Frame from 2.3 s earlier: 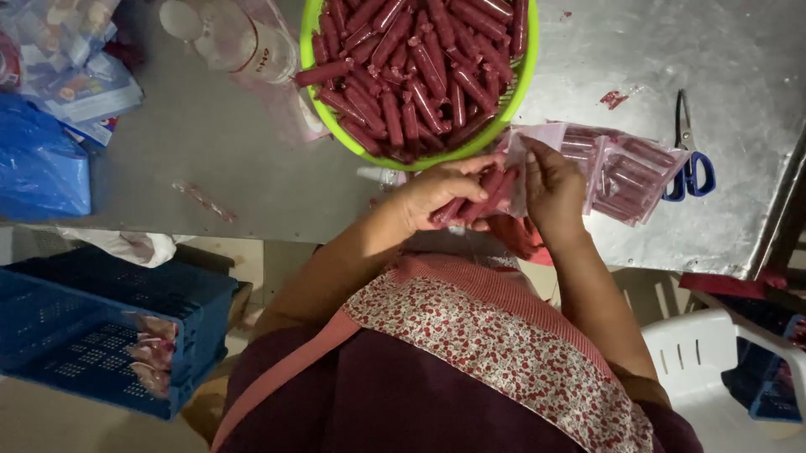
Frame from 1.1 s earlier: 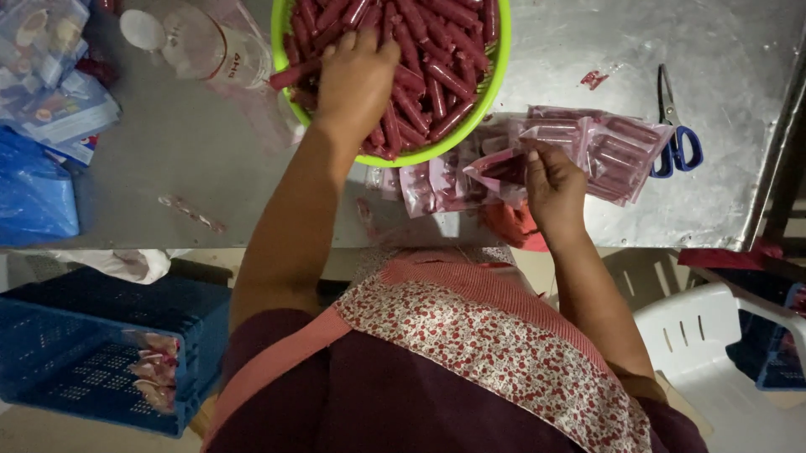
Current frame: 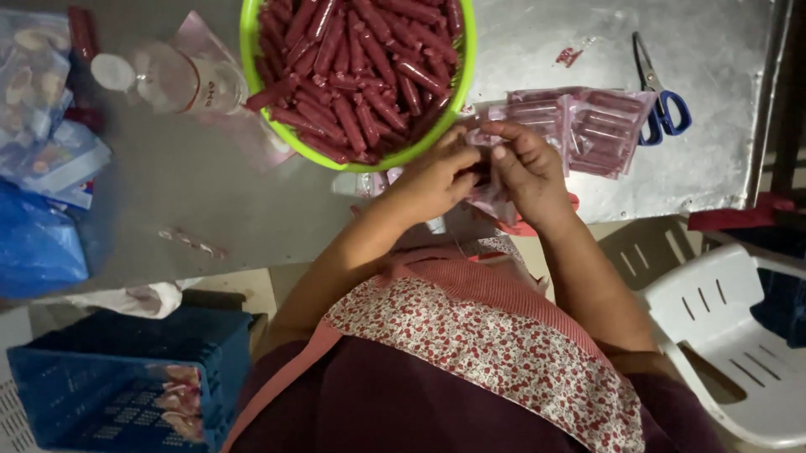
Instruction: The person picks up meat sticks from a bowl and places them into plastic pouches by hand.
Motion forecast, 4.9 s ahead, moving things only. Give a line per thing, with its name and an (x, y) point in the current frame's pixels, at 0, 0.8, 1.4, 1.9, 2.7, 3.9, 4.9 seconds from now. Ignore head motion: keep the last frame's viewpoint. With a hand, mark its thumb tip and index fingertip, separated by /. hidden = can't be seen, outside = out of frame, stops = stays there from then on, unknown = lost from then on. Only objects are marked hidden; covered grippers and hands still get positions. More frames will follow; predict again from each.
pink and clear plastic pouch: (491, 184) (485, 172) (477, 161) (459, 174) (457, 177) (462, 195) (546, 194)
bunch of red meat sticks: (489, 182) (482, 181) (476, 169) (458, 184) (453, 187) (462, 204) (547, 204)
red meat stick: (477, 156) (505, 148) (482, 142) (455, 145) (458, 146) (466, 163) (539, 154)
left hand: (477, 179)/(482, 160) (454, 175)/(468, 138) (445, 177)/(461, 130) (440, 169)/(431, 139) (435, 174)/(427, 155) (431, 182)/(432, 131) (508, 180)/(507, 140)
right hand: (501, 142)/(491, 120) (544, 124)/(547, 84) (476, 157)/(486, 147) (463, 162)/(461, 154) (464, 161)/(457, 152) (497, 163)/(448, 163) (579, 144)/(508, 158)

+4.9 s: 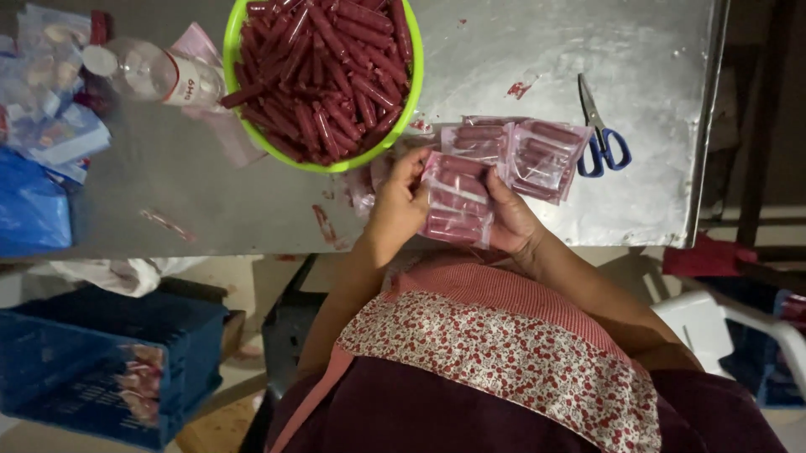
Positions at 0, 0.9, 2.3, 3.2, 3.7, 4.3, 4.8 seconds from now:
pink and clear plastic pouch: (457, 199) (474, 204) (477, 204) (496, 160) (519, 163) stops
pink and clear plastic pouch: hidden hidden hidden hidden hidden (252, 141) (199, 149)
bunch of red meat sticks: (457, 208) (475, 212) (481, 211) (498, 166) (517, 166) stops
red meat stick: (462, 166) (475, 171) (480, 167) hidden hidden hidden hidden
left hand: (431, 185)/(431, 149) (449, 166)/(446, 156) (475, 183)/(454, 184) (469, 167)/(462, 146) (242, 156)/(226, 152) (241, 145)/(237, 152) (210, 172)/(202, 167)
right hand: (494, 159)/(443, 169) (506, 159)/(469, 169) (508, 160)/(482, 164) (506, 183)/(497, 138) (446, 165)/(438, 146) (351, 195)/(346, 185) (252, 193)/(249, 184)

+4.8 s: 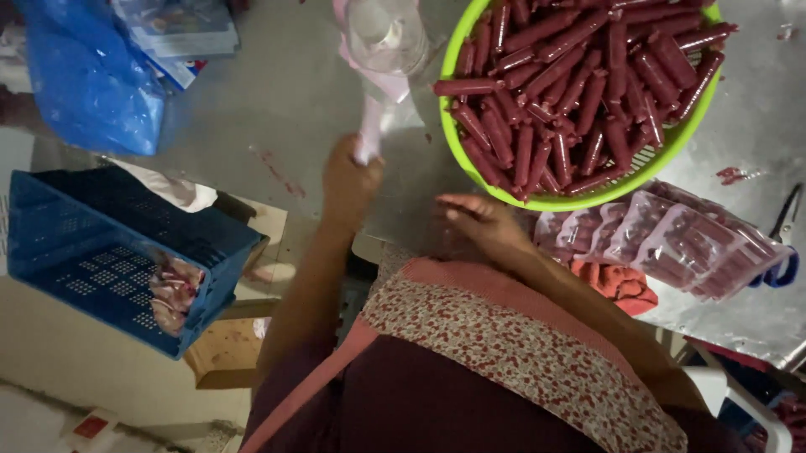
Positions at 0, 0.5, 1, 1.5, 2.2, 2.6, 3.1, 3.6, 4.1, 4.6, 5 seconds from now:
pink and clear plastic pouch: (373, 122) (463, 185) (499, 249) (588, 251) (648, 277) (657, 263) (713, 242) (677, 193) (660, 212) (669, 227) (687, 229)
bunch of red meat sticks: hidden hidden hidden hidden hidden (636, 73) (657, 63) (635, 230) (614, 236) (633, 219) (628, 207)
left hand: (380, 156)/(365, 141) (469, 228)/(472, 206) (507, 267)/(501, 239) (570, 234)/(593, 190) (609, 128)/(668, 121) (608, 113)/(658, 112) (678, 91)/(706, 11) (667, 250)/(681, 209) (670, 236)/(664, 206) (651, 238)/(635, 195) (659, 202)/(641, 194)
right hand: (447, 216)/(438, 199) (474, 213)/(478, 220) (496, 225)/(501, 250) (611, 249)/(614, 245) (683, 274)/(676, 262) (694, 260)/(691, 252) (753, 239)/(749, 232) (703, 175)/(707, 154) (679, 204)/(678, 187) (690, 206)/(683, 188) (691, 209)/(684, 190)

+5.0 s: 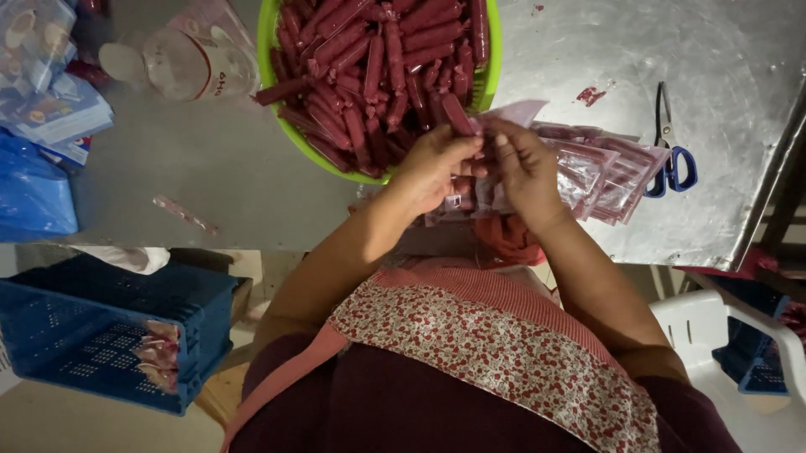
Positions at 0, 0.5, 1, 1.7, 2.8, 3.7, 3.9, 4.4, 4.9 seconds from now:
pink and clear plastic pouch: (501, 157) (509, 147) (494, 147) (480, 157) (525, 155) (538, 82) stops
bunch of red meat sticks: (467, 154) (483, 140) (486, 167) (480, 157) (529, 155) (536, 81) stops
left hand: (483, 140)/(477, 137) (452, 165)/(459, 128) (467, 164)/(482, 120) (452, 163)/(478, 130) (540, 156)/(537, 141) (471, 209)/(471, 186) (381, 194)/(376, 178) (200, 91)/(188, 82) (214, 65)/(217, 78)
right hand: (491, 138)/(480, 122) (530, 116)/(519, 101) (487, 156)/(472, 145) (477, 176)/(477, 146) (595, 126)/(554, 117) (554, 140)/(559, 124) (531, 135)/(534, 124) (494, 128)/(496, 121) (465, 130)/(466, 123)

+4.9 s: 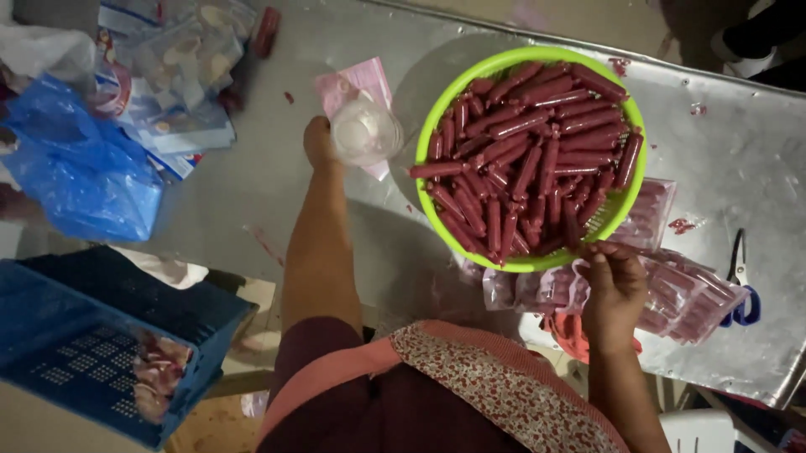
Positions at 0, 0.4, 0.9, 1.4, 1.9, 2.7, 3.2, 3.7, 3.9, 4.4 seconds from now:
pink and clear plastic pouch: (344, 97) (341, 87) (322, 79) (271, 182) (604, 268) (686, 309) (692, 322) (691, 322) (702, 319) (667, 283)
bunch of red meat sticks: hidden hidden hidden hidden hidden hidden hidden (607, 147) (602, 140) (562, 197)
left hand: (338, 124)/(335, 135) (324, 105)/(321, 125) (300, 100)/(290, 97) (330, 203)/(310, 206) (596, 320)/(608, 282) (671, 315)/(678, 298) (581, 184)/(627, 122) (577, 167)/(621, 118) (587, 164)/(614, 101) (570, 185)/(551, 174)
right hand: (599, 253)/(602, 248) (576, 242)/(579, 236) (585, 246)/(587, 239) (527, 290)/(519, 259) (604, 281)/(597, 297) (707, 291)/(705, 292) (730, 318)/(720, 303) (727, 317)/(717, 303) (750, 309)/(735, 289) (696, 262)/(690, 244)

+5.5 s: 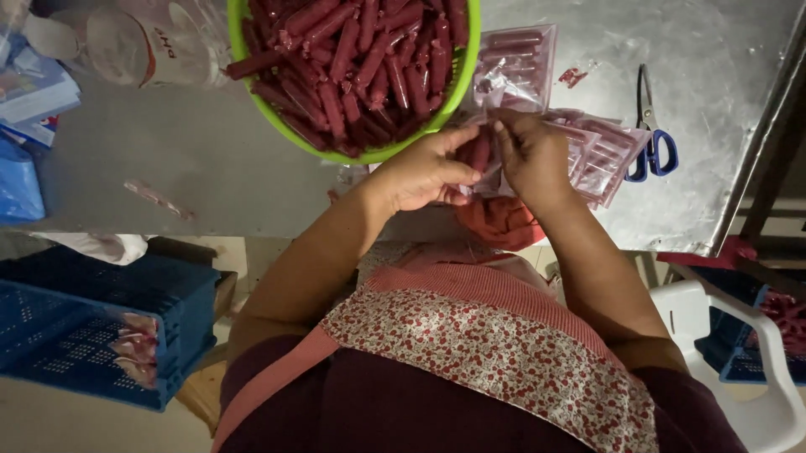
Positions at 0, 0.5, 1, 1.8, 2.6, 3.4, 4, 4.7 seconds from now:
pink and clear plastic pouch: (490, 157) (482, 163) (482, 177) (466, 175) (462, 174) (454, 180) (453, 170) (454, 168)
bunch of red meat sticks: (476, 154) (482, 161) (475, 183) (460, 175) (455, 172) (455, 175) (460, 175) (455, 168)
left hand: (479, 181)/(472, 130) (467, 171)/(484, 156) (447, 170)/(472, 147) (455, 187)/(465, 132) (455, 186)/(459, 134) (430, 167)/(421, 137) (387, 152)/(373, 128) (436, 187)/(419, 164)
right hand: (493, 122)/(488, 118) (496, 147)/(487, 138) (523, 157)/(510, 103) (471, 154)/(473, 155) (468, 164)/(461, 151) (485, 147)/(444, 140) (510, 136)/(453, 130) (488, 150)/(458, 131)

